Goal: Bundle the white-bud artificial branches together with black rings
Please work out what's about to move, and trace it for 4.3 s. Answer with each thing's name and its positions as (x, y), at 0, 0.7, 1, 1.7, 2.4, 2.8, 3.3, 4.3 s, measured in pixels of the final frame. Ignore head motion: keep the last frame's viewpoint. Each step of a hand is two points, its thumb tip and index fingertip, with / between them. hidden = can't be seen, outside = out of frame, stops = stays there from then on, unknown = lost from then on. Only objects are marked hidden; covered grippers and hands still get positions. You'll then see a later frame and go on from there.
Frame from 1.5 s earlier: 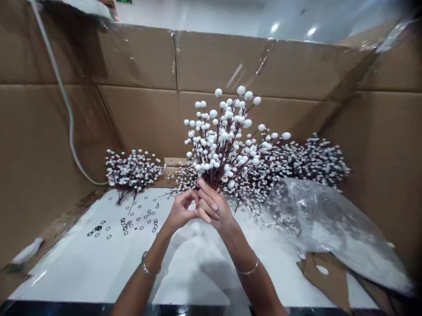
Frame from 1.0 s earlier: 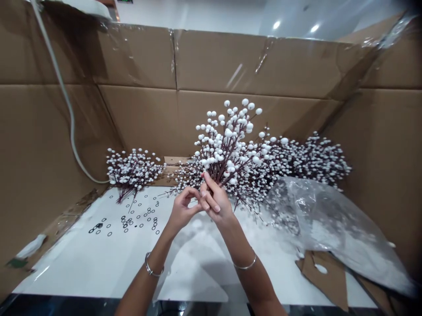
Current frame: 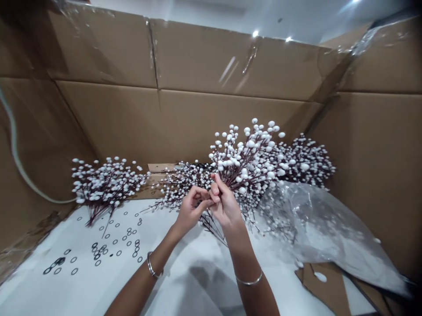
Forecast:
bunch of white-bud branches: (245, 160) (267, 159) (268, 158) (267, 157) (236, 159) (240, 153) (249, 149) (247, 153)
left hand: (211, 200)/(205, 199) (221, 220)/(205, 205) (218, 221)/(202, 207) (212, 216)/(201, 207) (206, 221)/(197, 212) (205, 220)/(197, 210) stops
right hand: (215, 173)/(212, 176) (220, 176)/(219, 205) (217, 179)/(214, 203) (216, 179)/(208, 181) (205, 182)/(201, 186) (202, 185)/(197, 187) stops

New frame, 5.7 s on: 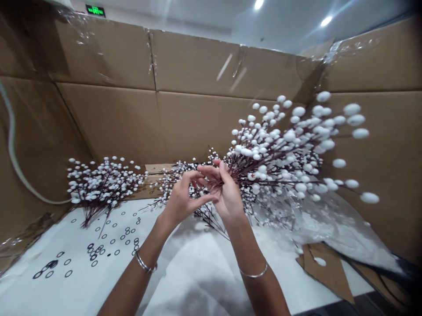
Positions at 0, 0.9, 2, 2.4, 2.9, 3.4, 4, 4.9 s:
bunch of white-bud branches: (280, 156) (281, 133) (254, 132) (259, 123) (239, 120) (224, 122) (224, 122) (243, 149)
left hand: (216, 199)/(203, 176) (211, 200)/(215, 190) (203, 192)/(214, 189) (176, 170)/(183, 168) (193, 180)/(195, 186) (190, 188)/(188, 194) (176, 178)/(175, 181) (205, 200)/(204, 183)
right hand: (221, 161)/(216, 162) (210, 164)/(196, 164) (202, 167)/(189, 167) (204, 167)/(193, 170) (190, 176)/(174, 166) (181, 181)/(161, 181) (181, 180)/(170, 187) (203, 165)/(199, 180)

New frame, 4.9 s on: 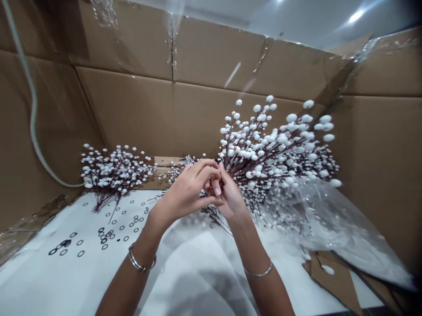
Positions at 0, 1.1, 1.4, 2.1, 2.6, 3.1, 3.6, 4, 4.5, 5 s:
bunch of white-bud branches: (267, 147) (304, 145) (310, 138) (290, 130) (287, 128) (287, 135) (278, 131) (271, 125) (262, 126) (226, 123)
black elastic ring: hidden hidden hidden hidden hidden hidden hidden hidden (132, 195) (188, 179)
left hand: (221, 197)/(221, 179) (227, 192)/(222, 173) (224, 192)/(227, 183) (221, 186)/(220, 183) (227, 191)/(231, 195) (225, 196)/(222, 199) (127, 202)/(132, 201) (129, 202)/(132, 203) (137, 194)/(138, 198) (184, 177)/(184, 178)
right hand: (220, 160)/(215, 175) (234, 159)/(220, 154) (228, 159)/(209, 157) (219, 162)/(208, 165) (223, 161)/(218, 171) (228, 158)/(222, 171) (232, 156)/(228, 168) (222, 159)/(217, 170) (216, 162)/(211, 172) (191, 174)/(193, 191)

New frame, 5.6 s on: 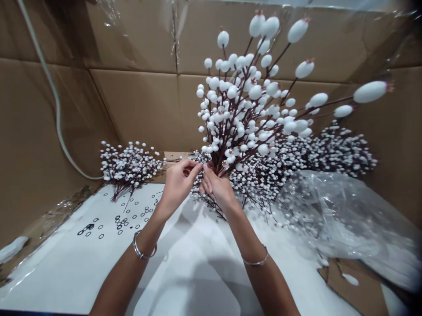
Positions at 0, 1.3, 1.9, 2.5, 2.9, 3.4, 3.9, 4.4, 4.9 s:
bunch of white-bud branches: (247, 110) (241, 112) (291, 133) (288, 117) (293, 121) (297, 123) (282, 118) (296, 121) (293, 128)
black elastic ring: (202, 166) (197, 166) (211, 172) (215, 180) hidden hidden hidden (211, 175) (214, 182)
left hand: (203, 165)/(202, 168) (199, 167)/(207, 163) (212, 175)/(215, 173) (216, 183)/(213, 180) (219, 183)/(219, 177) (215, 177)/(225, 181) (210, 188)/(216, 194) (213, 180)/(217, 171) (217, 185)/(216, 175)
right hand: (204, 160)/(208, 176) (200, 164)/(198, 180) (226, 152)/(216, 154) (221, 155)/(203, 157) (220, 156)/(202, 158) (227, 153)/(206, 154) (223, 157)/(204, 159) (234, 152)/(215, 150) (220, 155)/(206, 148)

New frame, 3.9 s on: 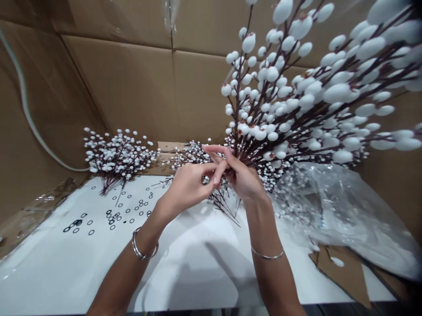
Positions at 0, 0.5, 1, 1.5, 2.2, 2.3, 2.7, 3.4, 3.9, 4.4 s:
bunch of white-bud branches: (303, 101) (322, 104) (317, 113) (310, 112) (301, 126) (301, 127) (301, 133) (296, 148) (296, 150) (301, 150)
black elastic ring: hidden (215, 166) (217, 174) (221, 171) (220, 169) (220, 170) (218, 169) (214, 167) (213, 169) (224, 166)
left hand: (213, 181)/(219, 187) (218, 172)/(221, 162) (220, 177)/(219, 167) (221, 177)/(221, 167) (219, 172)/(220, 169) (220, 174)/(220, 169) (215, 171)/(218, 169) (211, 170)/(213, 169) (212, 173)/(211, 170) (224, 172)/(221, 169)
right hand: (230, 146)/(207, 149) (243, 141)/(219, 139) (227, 144)/(209, 137) (227, 144)/(204, 145) (228, 146)/(207, 151) (228, 146)/(207, 152) (225, 147)/(200, 154) (217, 149)/(215, 158) (221, 151)/(217, 157) (236, 146)/(231, 158)

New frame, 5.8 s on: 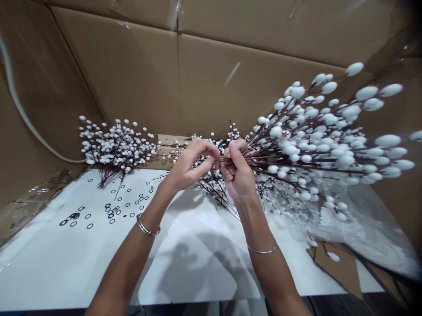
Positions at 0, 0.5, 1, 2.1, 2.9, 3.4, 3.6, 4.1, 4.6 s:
bunch of white-bud branches: (310, 140) (316, 136) (317, 137) hidden (260, 133) (279, 144) (288, 150) (314, 163) (307, 163)
black elastic ring: (221, 161) (211, 152) (209, 154) (216, 154) (218, 153) (221, 152) (222, 156) (231, 164) (232, 166)
left hand: (213, 159)/(219, 157) (202, 150)/(211, 137) (199, 145)/(194, 148) (200, 146)/(200, 149) (214, 162)/(201, 155) (217, 167)/(204, 147) (216, 168)/(208, 150) (226, 176)/(226, 172) (226, 174)/(220, 170)
right hand: (231, 141)/(231, 159) (218, 147)/(219, 158) (214, 148)/(211, 148) unknown

